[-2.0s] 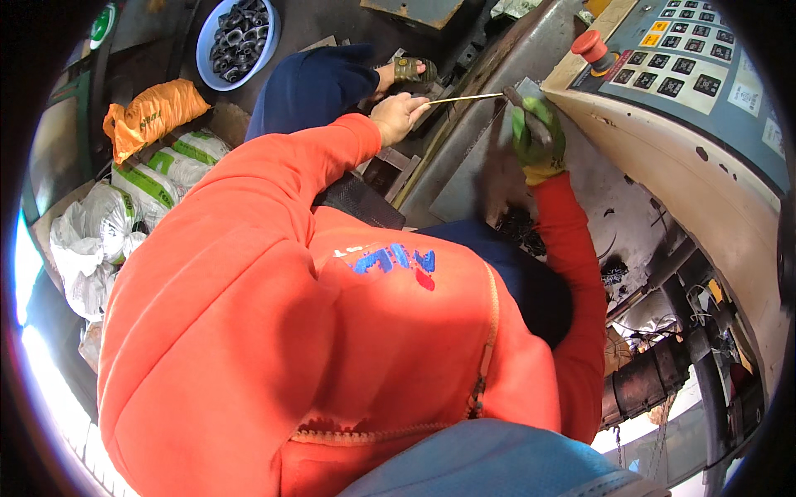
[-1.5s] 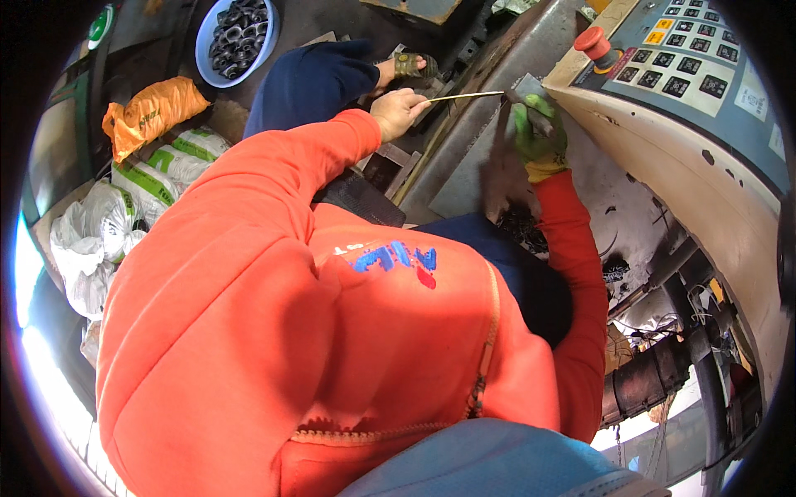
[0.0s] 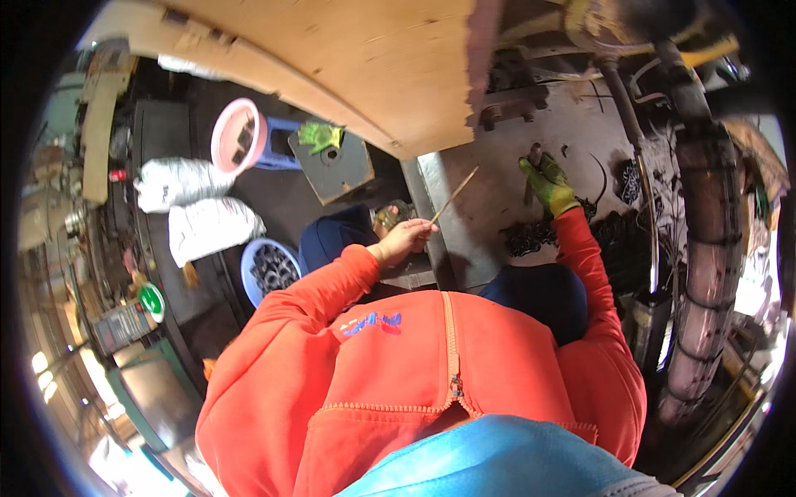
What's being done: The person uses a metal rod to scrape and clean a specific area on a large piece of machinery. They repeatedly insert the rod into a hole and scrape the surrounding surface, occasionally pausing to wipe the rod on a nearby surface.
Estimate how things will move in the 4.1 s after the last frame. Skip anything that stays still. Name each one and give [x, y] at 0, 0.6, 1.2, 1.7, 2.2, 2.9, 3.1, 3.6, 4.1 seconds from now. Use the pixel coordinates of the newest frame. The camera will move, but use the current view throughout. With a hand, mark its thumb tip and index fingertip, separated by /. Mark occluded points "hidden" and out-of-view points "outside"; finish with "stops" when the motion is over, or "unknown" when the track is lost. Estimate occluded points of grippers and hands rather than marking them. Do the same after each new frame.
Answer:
thin brass rod: [451, 199] [522, 135] outside outside outside hidden hidden hidden hidden
large rusty steel bolt: [532, 174] [521, 170] [641, 116] [660, 42] [573, 45] [576, 49] [578, 49] [588, 43] [596, 28]
left hand: [428, 225]/[435, 231] [509, 152]/[520, 154] [602, 16]/[602, 21] outside outside outside outside outside outside
right hand: [522, 168]/[524, 165] [505, 192]/[508, 184] [631, 143]/[621, 137] [640, 57]/[623, 42] [558, 67]/[545, 62] [563, 66]/[553, 63] [564, 67]/[556, 63] [576, 62]/[568, 57] [587, 43]/[589, 38]

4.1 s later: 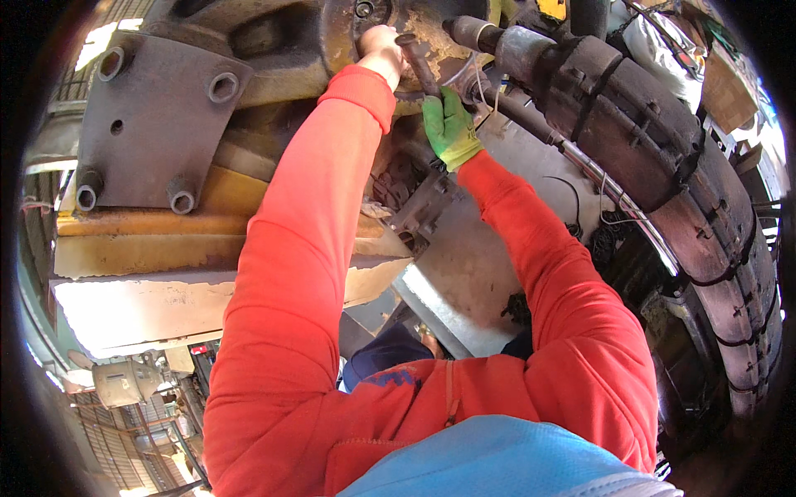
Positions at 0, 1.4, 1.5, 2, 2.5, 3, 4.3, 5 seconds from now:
large rusty steel bolt: [425, 77] [410, 74] [409, 74] [416, 60] [415, 59] [416, 57] [424, 64] [420, 70]

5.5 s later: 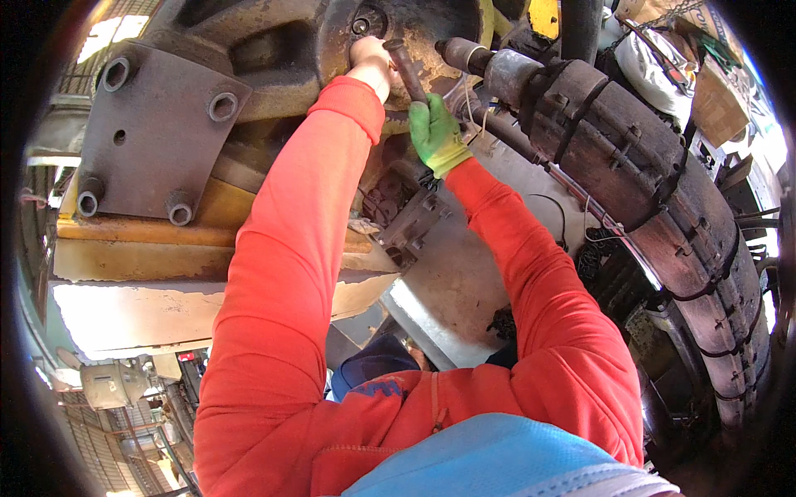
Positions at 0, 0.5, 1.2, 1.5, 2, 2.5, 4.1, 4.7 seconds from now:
large rusty steel bolt: [410, 80] [408, 77] [403, 74] [421, 87] [424, 91] [434, 89] [415, 74] [414, 68]

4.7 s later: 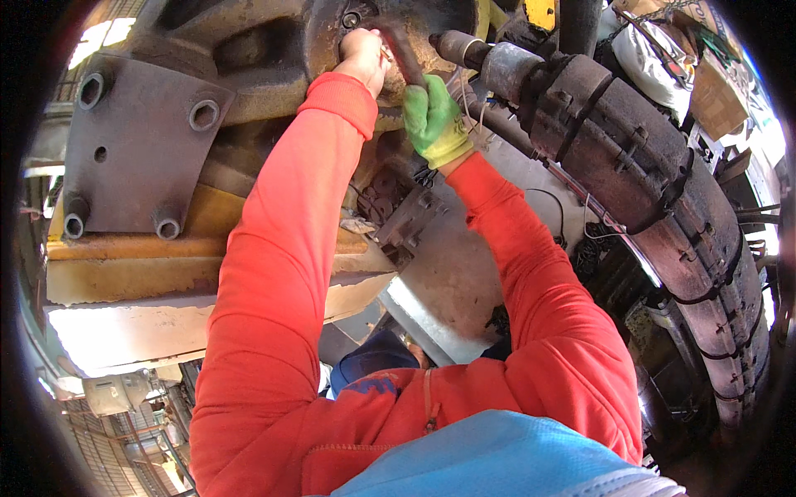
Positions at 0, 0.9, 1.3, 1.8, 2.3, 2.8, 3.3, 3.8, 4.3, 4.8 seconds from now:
thin brass rod: hidden hidden hidden hidden [385, 50] [372, 46] [359, 41] [368, 45] hidden hidden
large rusty steel bolt: [408, 62] [411, 70] [402, 56] [405, 60] [429, 96] [489, 73] [475, 80] [462, 74] [456, 69] [433, 75]
left hand: [364, 33]/[374, 29] [359, 23]/[379, 26] [368, 29]/[378, 26] [366, 31]/[376, 28] [365, 33]/[369, 32] [377, 52]/[382, 53] [373, 51]/[376, 49] [376, 55]/[377, 46] [375, 50]/[377, 47] [375, 47]/[380, 46]
right hand: [407, 94]/[416, 88] [401, 92]/[408, 87] [402, 89]/[412, 86] [408, 93]/[413, 84] [415, 129]/[412, 127] [472, 116]/[433, 105] [463, 120]/[424, 108] [430, 115]/[416, 106] [417, 117]/[410, 108] [421, 116]/[417, 119]

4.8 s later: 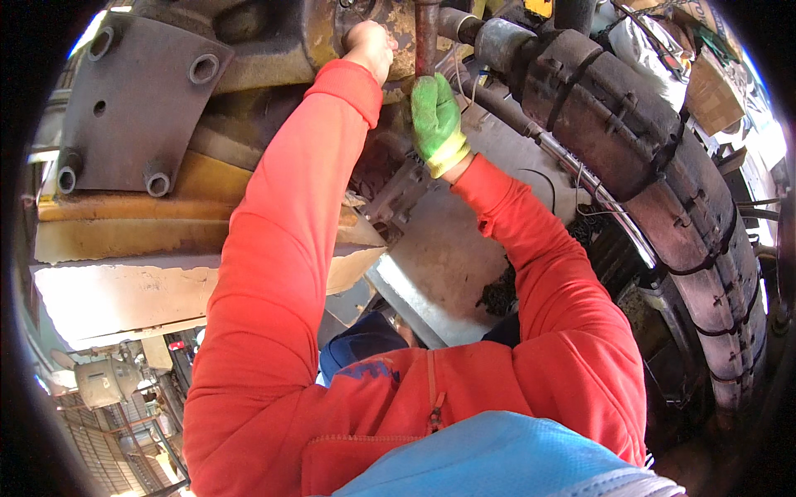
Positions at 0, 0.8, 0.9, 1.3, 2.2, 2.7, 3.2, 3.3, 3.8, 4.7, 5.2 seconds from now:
large rusty steel bolt: [427, 50] [414, 52] [413, 51] [409, 53] [402, 49] [401, 45] [389, 30] [415, 58] [391, 30] [389, 25] [384, 23]
left hand: [370, 26]/[376, 24] [365, 16]/[370, 14] [363, 13]/[369, 11] [362, 10]/[369, 9] [365, 9]/[379, 7] [364, 7]/[370, 9] [371, 8]/[371, 8] [369, 10]/[370, 8] [356, 9]/[370, 7] [360, 3]/[370, 0] [360, 3]/[369, 1]
right hand: [413, 88]/[410, 92] [411, 87]/[406, 98] [412, 88]/[408, 97] [405, 80]/[407, 78] [398, 71]/[405, 62] [394, 68]/[404, 64] [393, 66]/[403, 62] [393, 64]/[401, 62] [398, 67]/[406, 61] [394, 61]/[404, 59] [393, 60]/[402, 56]

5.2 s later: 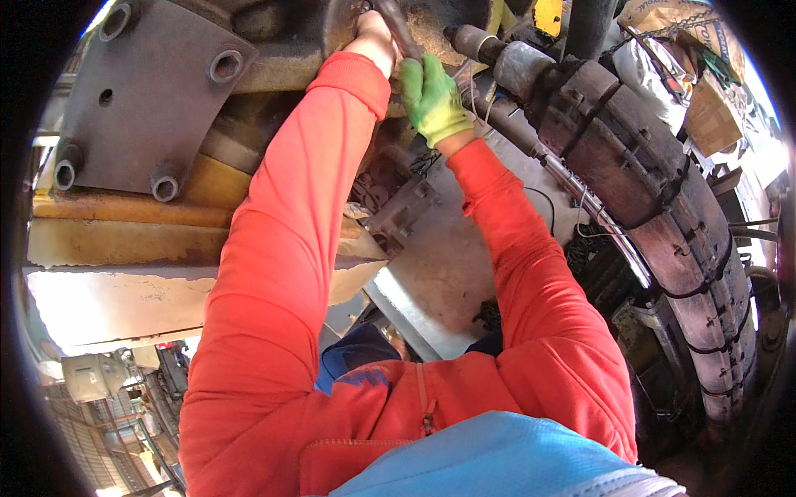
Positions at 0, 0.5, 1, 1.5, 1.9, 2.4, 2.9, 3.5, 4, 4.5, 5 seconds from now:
thin brass rod: hidden hidden [371, 14] [405, 94] [385, 313] [386, 308] [392, 305] stops
large rusty steel bolt: [403, 35] [416, 51] [454, 74] [492, 82] [417, 291] [414, 283] [403, 276] [408, 273] [413, 269] [400, 288] [402, 281]
left hand: [377, 11]/[386, 10] [380, 12]/[385, 10] [379, 24]/[385, 24] [424, 131]/[438, 125] [374, 333]/[383, 333] [386, 329]/[392, 329] [394, 327]/[395, 326] [395, 327]/[404, 329] stops
right hand: [409, 74]/[418, 70] [408, 74]/[411, 72] [417, 102]/[417, 89] [449, 127]/[429, 121] [407, 298]/[404, 285] [426, 290]/[439, 280] [413, 284]/[423, 273] [418, 279]/[427, 267] [424, 276]/[433, 265] [409, 294]/[411, 285] [401, 290]/[396, 283]

